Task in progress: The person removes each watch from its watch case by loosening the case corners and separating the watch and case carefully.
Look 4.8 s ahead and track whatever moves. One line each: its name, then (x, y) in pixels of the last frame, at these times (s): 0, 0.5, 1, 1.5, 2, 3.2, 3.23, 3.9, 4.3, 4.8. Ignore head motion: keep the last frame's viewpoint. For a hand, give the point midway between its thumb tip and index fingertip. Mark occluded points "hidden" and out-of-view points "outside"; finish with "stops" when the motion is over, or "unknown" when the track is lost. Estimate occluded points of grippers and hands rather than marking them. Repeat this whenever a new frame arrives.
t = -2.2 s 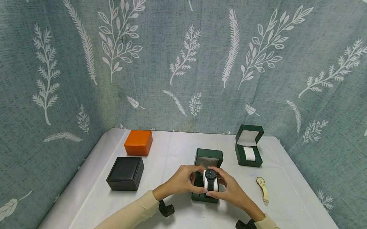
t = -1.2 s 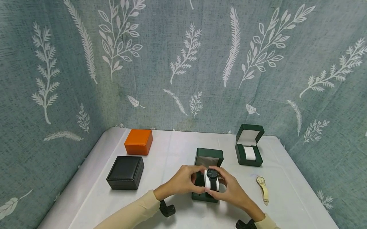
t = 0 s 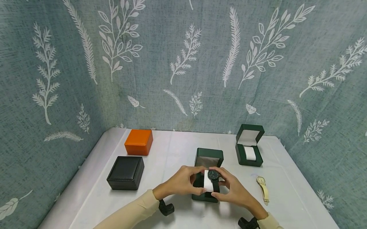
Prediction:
black wristwatch: (214, 178) (216, 179) (222, 180) (231, 181) (237, 182) (240, 180) (240, 180) (242, 181) stops
right hand: (206, 179) (207, 179) (215, 179) (223, 180) (228, 181) (235, 177) (235, 177) (237, 177) stops

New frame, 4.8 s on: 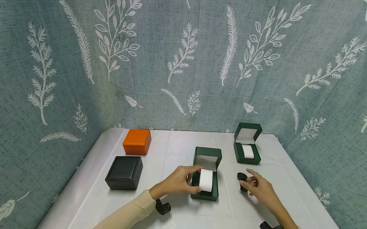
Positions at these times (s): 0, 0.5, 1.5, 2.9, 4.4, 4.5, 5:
right hand: (238, 174) (237, 170) (216, 177) (209, 181) stops

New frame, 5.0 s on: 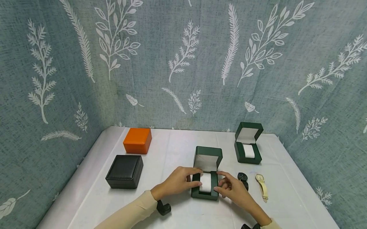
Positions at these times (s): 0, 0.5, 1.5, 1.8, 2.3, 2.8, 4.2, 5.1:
white watch cushion: (205, 182) (205, 182) (205, 181) (207, 175) (214, 159) (217, 150) stops
green watch case: (206, 171) (206, 171) (206, 170) (207, 165) (214, 150) (217, 142) stops
left hand: (197, 177) (190, 174) (190, 179) (192, 174) (199, 158) (203, 149) (203, 147) (191, 158)
right hand: (210, 180) (211, 182) (210, 185) (210, 179) (217, 161) (219, 151) (220, 150) (221, 160)

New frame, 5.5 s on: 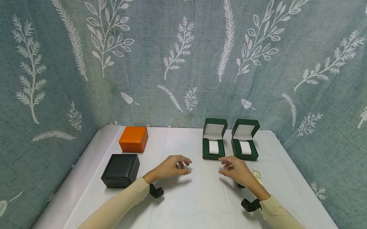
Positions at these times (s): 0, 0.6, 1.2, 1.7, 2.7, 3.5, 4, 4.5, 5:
left hand: (187, 167) (187, 185) (183, 181) (161, 163) (109, 152) (101, 167) (104, 167) stops
right hand: (214, 165) (207, 180) (204, 182) (191, 176) (159, 174) (140, 177) (133, 178) (128, 180) (127, 177)

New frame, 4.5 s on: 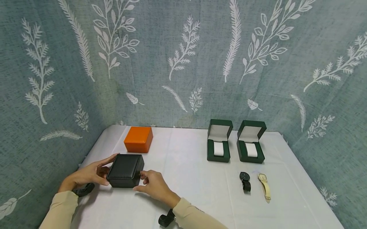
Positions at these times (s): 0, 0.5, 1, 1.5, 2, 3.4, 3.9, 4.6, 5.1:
black watch case: (126, 170) (125, 170) (130, 170) (139, 169) (156, 168) (191, 177) (194, 181) stops
left hand: (110, 166) (110, 167) (113, 167) (124, 164) (142, 163) (176, 172) (180, 176) (180, 179) (180, 179)
right hand: (132, 180) (132, 177) (136, 179) (147, 175) (163, 175) (197, 185) (200, 189) (200, 178) (199, 178)

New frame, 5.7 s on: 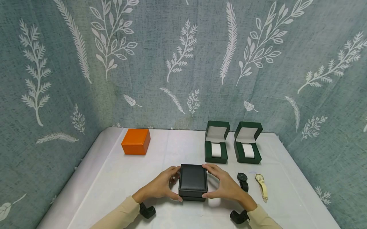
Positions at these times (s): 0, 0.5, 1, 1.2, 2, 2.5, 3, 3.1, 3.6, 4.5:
black watch case: (193, 183) (193, 182) (193, 181) (193, 181) (193, 179) (193, 175) stops
right hand: (197, 179) (197, 174) (198, 170) (198, 168) (199, 159) (200, 156) (200, 156) (200, 156) (203, 159) (198, 179)

